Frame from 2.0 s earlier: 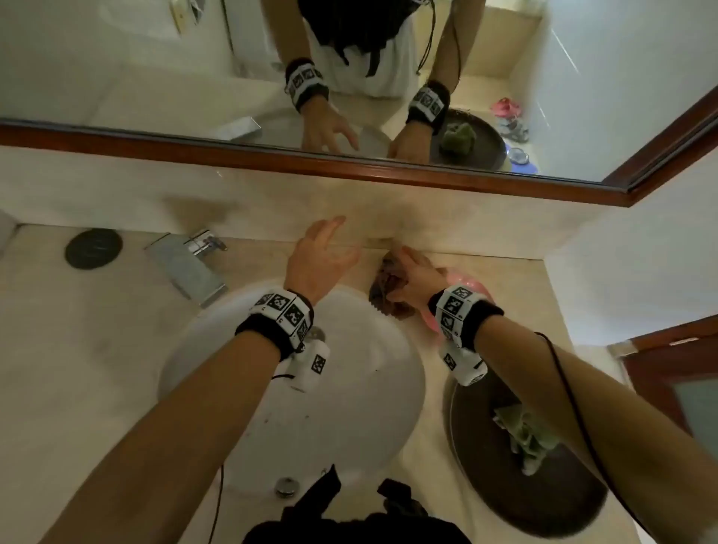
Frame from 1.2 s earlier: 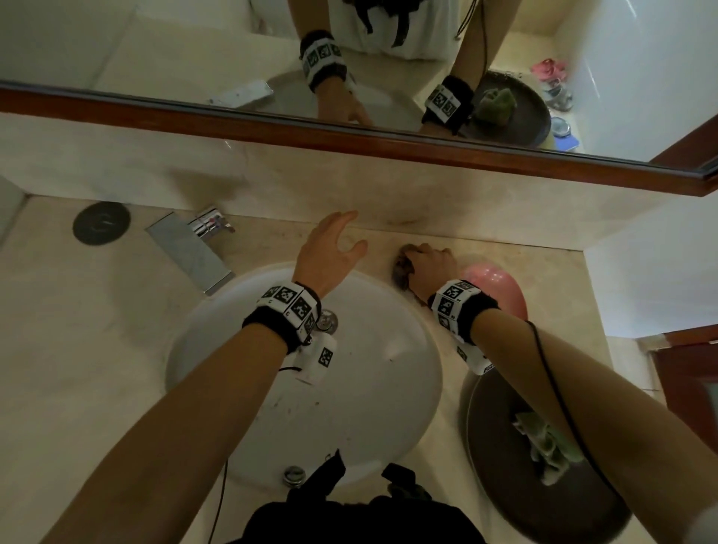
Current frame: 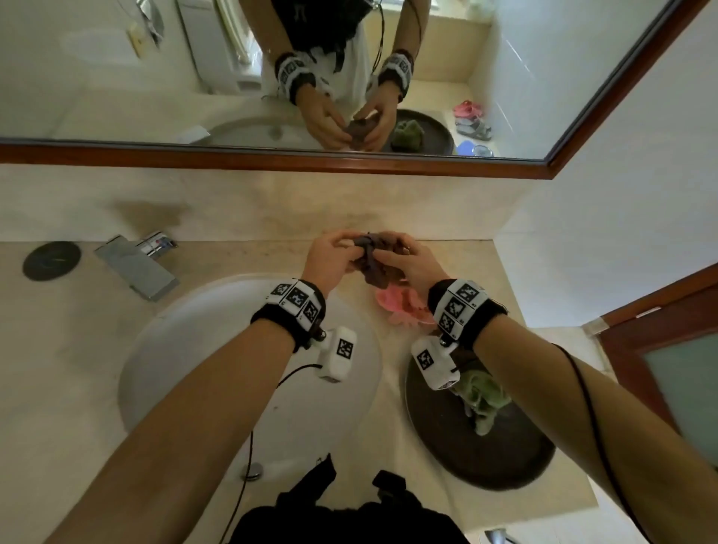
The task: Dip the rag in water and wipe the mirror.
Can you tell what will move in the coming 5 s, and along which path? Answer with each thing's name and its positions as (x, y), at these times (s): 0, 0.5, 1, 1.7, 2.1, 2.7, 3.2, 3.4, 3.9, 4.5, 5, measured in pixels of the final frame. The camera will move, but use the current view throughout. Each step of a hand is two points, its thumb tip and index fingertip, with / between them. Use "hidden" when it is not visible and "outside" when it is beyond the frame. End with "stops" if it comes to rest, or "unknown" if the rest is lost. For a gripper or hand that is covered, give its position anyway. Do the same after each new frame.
dark brown rag: (376, 259) (422, 256) (434, 287) (420, 296) (425, 289) (420, 295) (424, 284) (423, 284) (426, 299) (423, 295) (436, 259)
left hand: (358, 255)/(365, 239) (400, 258)/(406, 244) (377, 290)/(381, 270) (380, 281)/(387, 272) (381, 281)/(384, 273) (383, 276)/(384, 271) (385, 274)/(387, 271) (386, 273)/(387, 271) (383, 277)/(385, 273) (379, 279)/(383, 273) (383, 240)/(367, 224)
right hand: (376, 254)/(377, 238) (416, 257)/(417, 240) (432, 286)/(427, 272) (421, 291)/(424, 277) (425, 284)/(426, 273) (426, 293)/(423, 279) (429, 279)/(430, 267) (427, 279)/(428, 268) (431, 296)/(428, 283) (432, 290)/(429, 282) (439, 254)/(432, 248)

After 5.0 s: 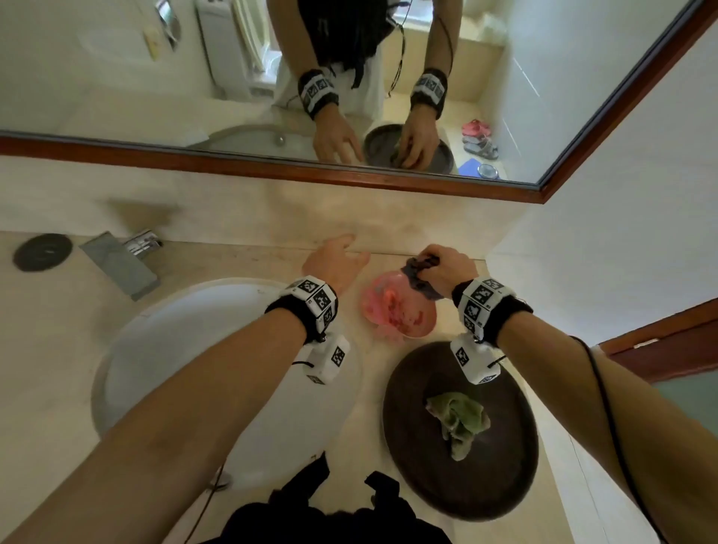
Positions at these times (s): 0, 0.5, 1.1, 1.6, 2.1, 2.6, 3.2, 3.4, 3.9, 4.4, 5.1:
dark brown rag: (421, 275) (434, 146) outside outside outside outside outside outside outside outside outside
left hand: (368, 252)/(354, 235) (369, 110)/(342, 21) outside outside outside outside outside outside outside outside outside
right hand: (423, 270)/(417, 263) (442, 144)/(438, 127) outside outside outside outside outside outside outside outside outside

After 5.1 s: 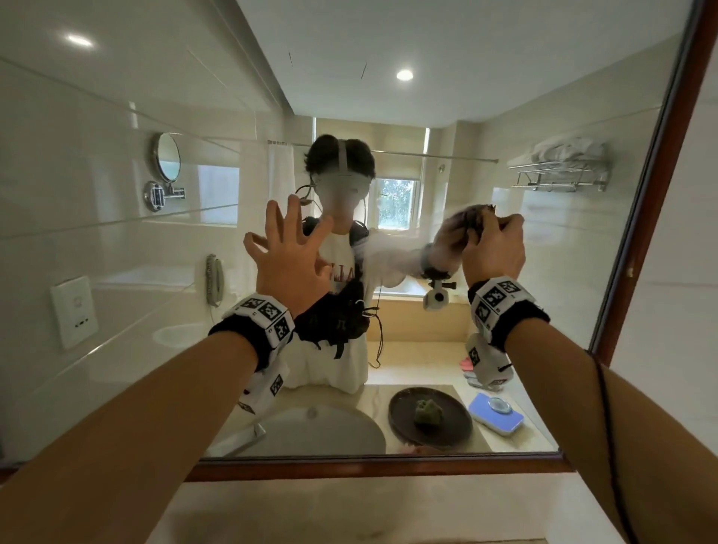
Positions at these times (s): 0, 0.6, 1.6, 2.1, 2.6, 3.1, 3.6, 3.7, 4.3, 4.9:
dark brown rag: (475, 222) (354, 244) (283, 235) (372, 235) (226, 224) (277, 221) (229, 244) (220, 246) (241, 235) (224, 234)
left hand: (328, 264)/(325, 217) (304, 261)/(305, 218) (242, 260)/(241, 212) (233, 265)/(230, 217) (181, 267)/(169, 214) (144, 276)/(143, 217) (142, 275)/(143, 218) (135, 273)/(136, 219) (141, 274)/(142, 221) (118, 288)/(120, 230)
right hand: (477, 231)/(483, 213) (352, 256)/(358, 244) (276, 263)/(280, 246) (381, 239)/(384, 216) (222, 243)/(225, 231) (273, 225)/(277, 210) (238, 289)/(234, 244) (229, 289)/(225, 251) (243, 249)/(248, 228) (228, 257)/(230, 221)

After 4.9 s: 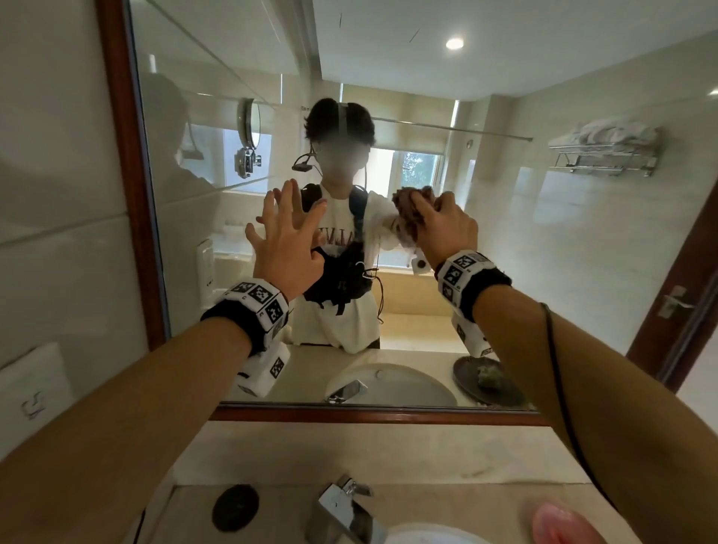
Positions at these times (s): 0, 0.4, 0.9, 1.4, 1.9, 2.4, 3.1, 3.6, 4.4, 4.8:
dark brown rag: (409, 207) (455, 207) (348, 214) (426, 202) (301, 216) (411, 194) (274, 230) (272, 234) (257, 256) (265, 185)
left hand: (315, 253)/(322, 200) (339, 241)/(343, 191) (292, 248)/(294, 194) (288, 251)/(292, 197) (265, 248)/(263, 193) (277, 246)/(281, 193) (240, 254)/(232, 200) (226, 263)/(223, 200) (207, 269)/(198, 211) (198, 261)/(187, 207)
right hand: (413, 229)/(415, 196) (462, 221)/(466, 198) (351, 229)/(351, 211) (436, 212)/(431, 187) (306, 236)/(306, 214) (411, 207)/(421, 188) (281, 243)/(282, 225) (284, 252)/(281, 237) (262, 268)/(256, 250) (276, 203)/(272, 189)

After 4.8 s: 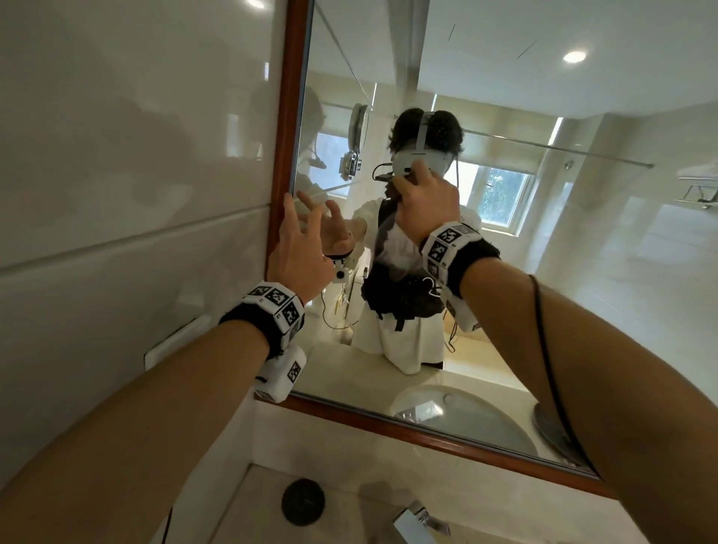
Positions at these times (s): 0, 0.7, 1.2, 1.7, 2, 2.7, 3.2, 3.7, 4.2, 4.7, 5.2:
dark brown rag: (398, 191) (439, 191) (450, 272) (494, 259) (469, 269) (500, 274) (527, 277) (469, 292) (471, 304) (443, 308) (486, 310)
left hand: (322, 257)/(322, 205) (326, 260)/(336, 222) (367, 268)/(371, 218) (378, 273)/(378, 221) (365, 278)/(366, 228) (411, 276)/(409, 220) (406, 280)/(407, 227) (377, 289)/(375, 242) (373, 297)/(374, 249) (373, 302)/(374, 253) (383, 304)/(385, 257)
right hand: (406, 210)/(404, 195) (442, 204)/(441, 192) (446, 301)/(447, 276) (494, 275)/(499, 257) (464, 291)/(469, 269) (510, 307)/(510, 287) (530, 293)/(539, 273) (471, 317)/(472, 292) (469, 317)/(475, 299) (445, 325)/(446, 306) (488, 326)/(492, 309)

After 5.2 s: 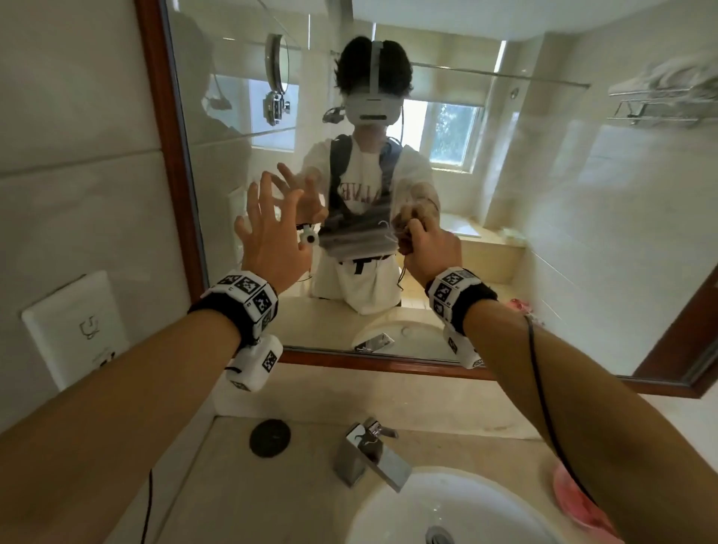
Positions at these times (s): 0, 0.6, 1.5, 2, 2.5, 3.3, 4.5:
dark brown rag: (405, 236) (410, 240) (451, 229) (507, 225) (607, 216) (673, 197) (672, 224)
left hand: (301, 241)/(296, 193) (324, 252)/(321, 206) (415, 238)/(416, 185) (459, 232)/(467, 175) (500, 235)/(510, 174) (533, 239)/(546, 174) (606, 231)/(627, 179)
right hand: (408, 250)/(411, 233) (410, 263)/(413, 244) (455, 237)/(453, 217) (505, 232)/(512, 211) (621, 230)/(619, 209) (677, 213)/(677, 190) (672, 233)/(672, 212)

